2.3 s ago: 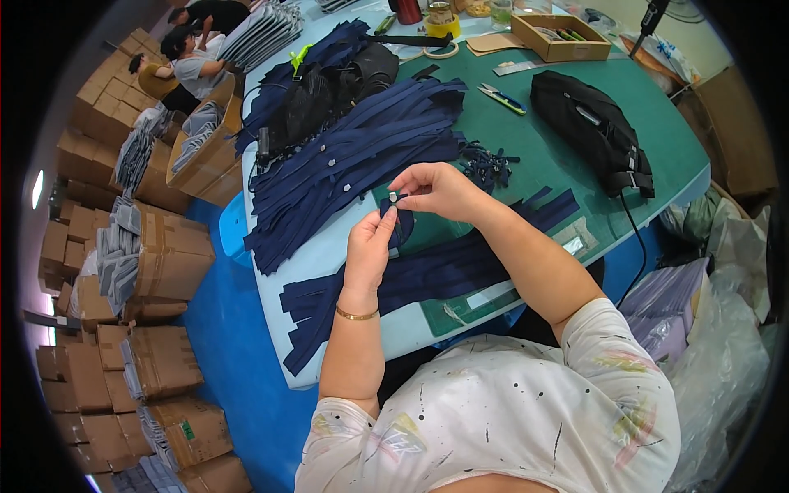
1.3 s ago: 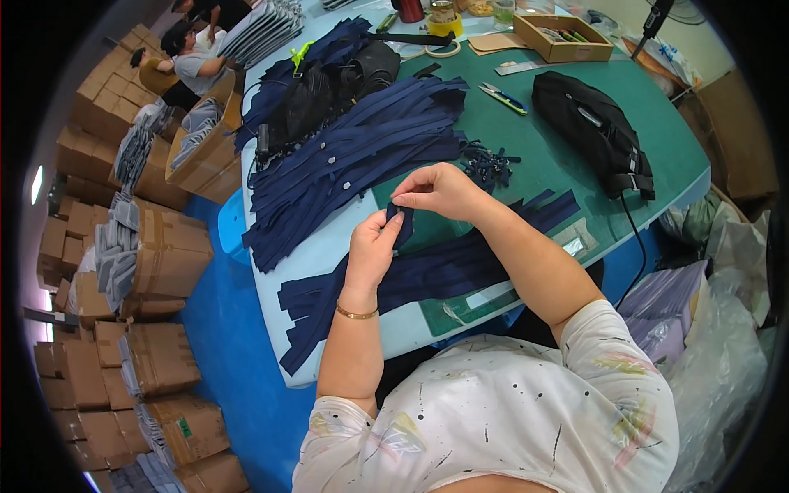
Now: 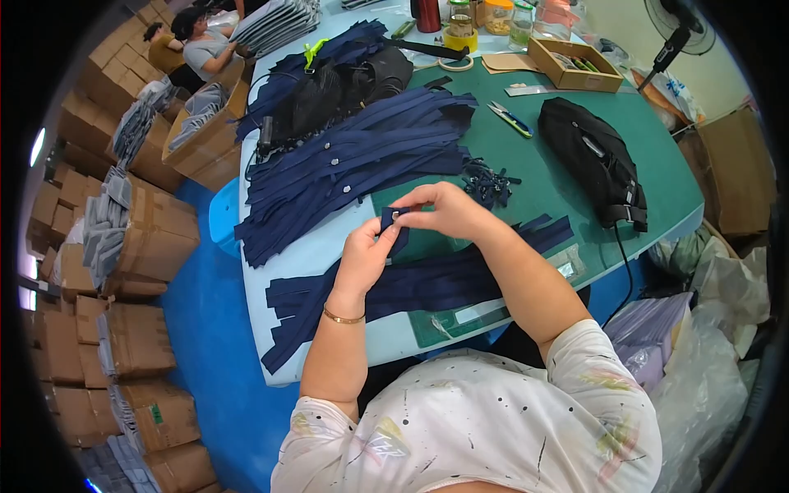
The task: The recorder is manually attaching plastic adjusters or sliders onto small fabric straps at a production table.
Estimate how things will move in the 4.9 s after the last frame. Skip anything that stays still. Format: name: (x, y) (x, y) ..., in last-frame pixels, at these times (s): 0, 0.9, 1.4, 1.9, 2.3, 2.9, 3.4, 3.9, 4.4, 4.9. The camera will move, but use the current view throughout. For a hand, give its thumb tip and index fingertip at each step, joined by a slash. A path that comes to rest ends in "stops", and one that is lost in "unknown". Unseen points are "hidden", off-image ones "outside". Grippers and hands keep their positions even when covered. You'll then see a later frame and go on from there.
navy zipper strip: (397, 237) (392, 182) (380, 161) hidden hidden hidden hidden hidden hidden hidden
navy zipper strip: hidden hidden hidden (469, 293) (475, 287) (434, 236) (436, 265) (438, 264) (417, 260) (398, 248)
left hand: (396, 226)/(402, 228) (362, 224)/(359, 228) (351, 198)/(344, 183) (458, 293)/(453, 279) (450, 300)/(458, 282) (442, 244)/(436, 238) (440, 238)/(444, 226) (435, 244)/(442, 231) (413, 225)/(423, 219) (399, 209)/(405, 200)
right hand: (402, 214)/(399, 204) (456, 111)/(477, 109) (449, 119)/(454, 111) (506, 279)/(508, 264) (517, 281)/(522, 268) (459, 211)/(466, 192) (455, 243)/(456, 236) (449, 235)/(446, 243) (436, 224)/(436, 234) (471, 184)/(468, 178)

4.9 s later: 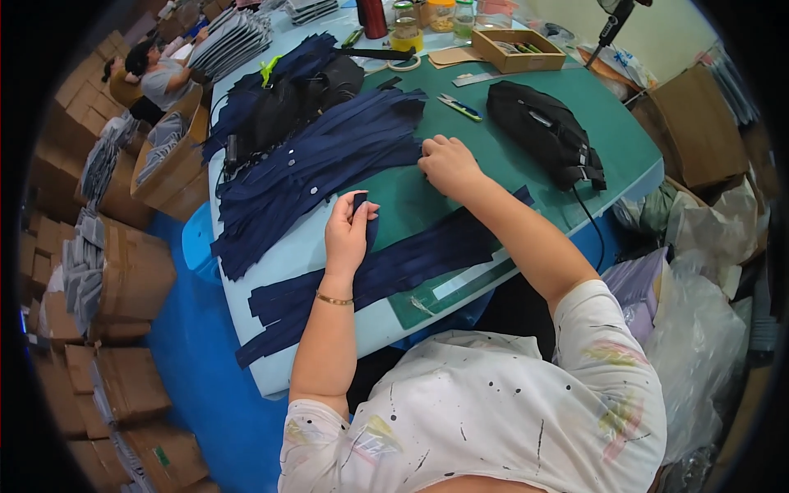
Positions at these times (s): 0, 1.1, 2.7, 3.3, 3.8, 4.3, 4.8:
navy zipper strip: (367, 240) (360, 242) (357, 245) (352, 245) (358, 254) (349, 252) (364, 252)
small zipper slider: hidden (366, 178) (352, 197) (337, 194) (330, 195) (320, 196) (343, 199)
left hand: (363, 203)/(367, 195) (358, 203)/(357, 195) (350, 204)/(339, 181) (337, 202)/(333, 188) (326, 201)/(327, 188) (310, 202)/(311, 187) (336, 207)/(337, 193)
right hand: (428, 172)/(425, 168) (371, 177)/(360, 176) (368, 206)/(350, 182) (364, 179)/(368, 178) (353, 190)/(356, 187) (362, 182)/(365, 179) (355, 207)/(356, 208)

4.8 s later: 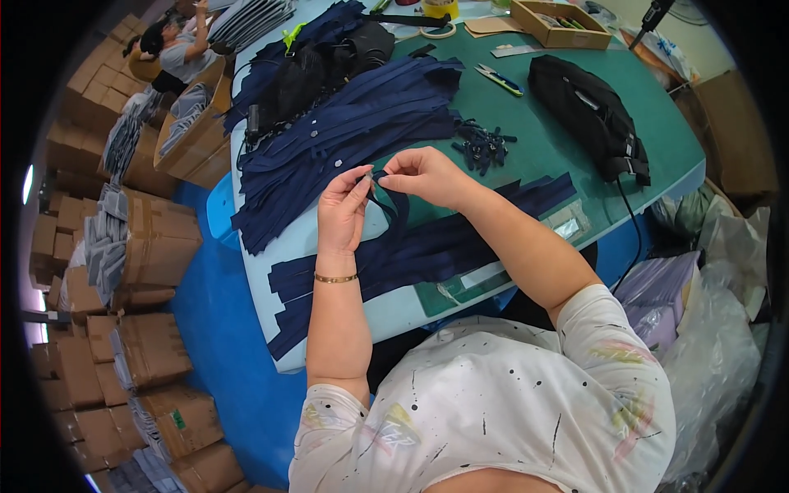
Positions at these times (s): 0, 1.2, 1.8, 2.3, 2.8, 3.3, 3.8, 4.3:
small zipper slider: (371, 174) (378, 174) (385, 174) stops
left hand: (363, 182)/(365, 166) (372, 181)/(373, 163) (376, 182)/(378, 178) (379, 183)/(380, 176) (380, 182)/(379, 176) (381, 182)/(380, 177) (381, 182)/(384, 181) (384, 182)/(387, 181)
right hand: (384, 182)/(386, 183) (385, 178)/(388, 175) (393, 178)/(384, 168) stops

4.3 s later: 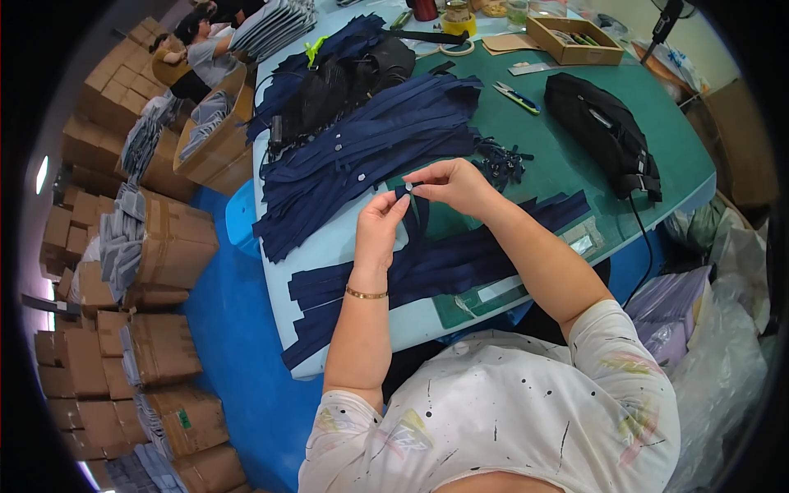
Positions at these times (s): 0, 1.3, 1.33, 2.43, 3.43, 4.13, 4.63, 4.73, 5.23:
navy zipper strip: (414, 234) (409, 230) (409, 231) (411, 222) (378, 124) hidden hidden hidden hidden
left hand: (405, 197)/(408, 196) (407, 202)/(415, 203) (407, 202)/(415, 205) (408, 203)/(416, 200) (320, 158)/(305, 160) (478, 269)/(475, 258) (475, 276)/(475, 259) (469, 277)/(469, 259) (430, 246)/(429, 220)
right hand: (417, 191)/(408, 181) (414, 193)/(411, 185) (414, 193)/(411, 185) (417, 198)/(418, 191) (451, 67)/(450, 75) (534, 225)/(536, 218) (443, 163)/(444, 157) (438, 157)/(439, 153) (448, 225)/(434, 210)

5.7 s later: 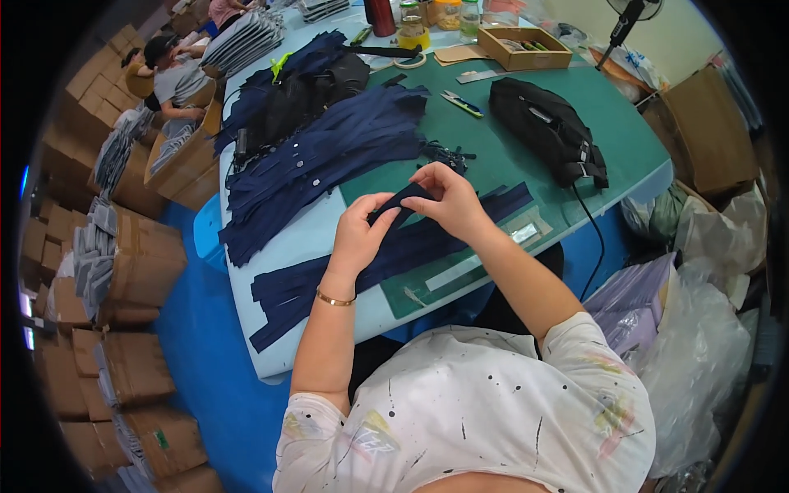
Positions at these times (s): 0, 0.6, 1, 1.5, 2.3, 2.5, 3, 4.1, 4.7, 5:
navy zipper strip: (385, 216) (408, 245) (367, 224) (373, 237) (373, 233) (374, 231) (378, 228) (371, 231) (361, 225) (354, 232)
small zipper slider: hidden hidden hidden (416, 152) (382, 191) (379, 190) (389, 183) (377, 190) (355, 187) (340, 182)
left hand: (394, 212)/(389, 197) (411, 228)/(416, 215) (361, 186)/(363, 186) (378, 199)/(380, 192) (373, 196)/(375, 190) (374, 197)/(376, 191) (378, 197)/(380, 192) (372, 195)/(374, 186) (350, 196)/(346, 183) (341, 188)/(336, 179)
right hand: (409, 201)/(414, 187) (420, 211)/(411, 211) (428, 163)/(427, 160) (415, 150)/(417, 159) (384, 190)/(377, 186) (383, 198)/(378, 189) (388, 191)/(390, 184) (387, 190)/(380, 185) (374, 199)/(373, 197) (373, 190)/(372, 180)

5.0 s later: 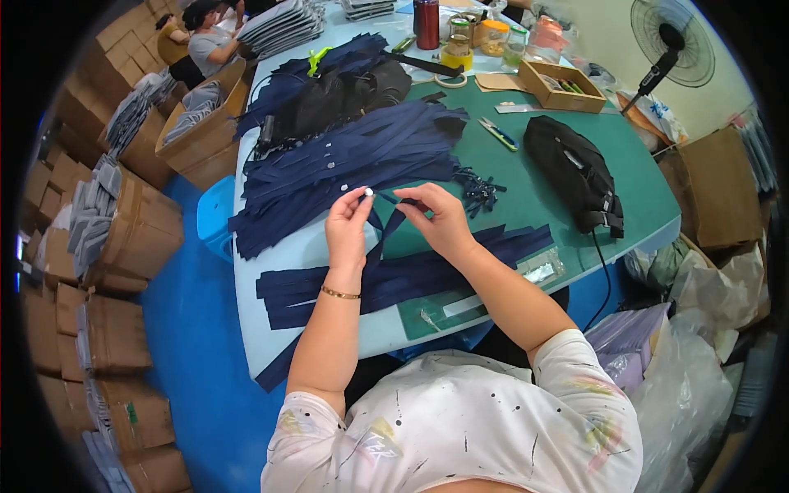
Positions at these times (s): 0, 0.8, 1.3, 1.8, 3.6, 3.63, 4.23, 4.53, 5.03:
navy zipper strip: (376, 246) (399, 251) stops
small zipper slider: (369, 192) (398, 210) (401, 214) (404, 208) (402, 211) (402, 211) (403, 211) (402, 215) (399, 219)
left hand: (369, 198)/(364, 189) (390, 216)/(394, 205) (397, 221)/(399, 211) (395, 216)/(395, 210) (401, 223)/(387, 239) (401, 223)/(386, 240) (404, 221)/(404, 231) (404, 228)/(398, 232) (403, 227)/(402, 229)
right hand: (403, 207)/(404, 197) (405, 219)/(413, 214) (409, 221)/(413, 213) (411, 216)/(404, 201) (410, 219)/(401, 205) (409, 220)/(401, 204) (410, 217)/(403, 204) (410, 216)/(407, 209) (406, 226)/(407, 219)

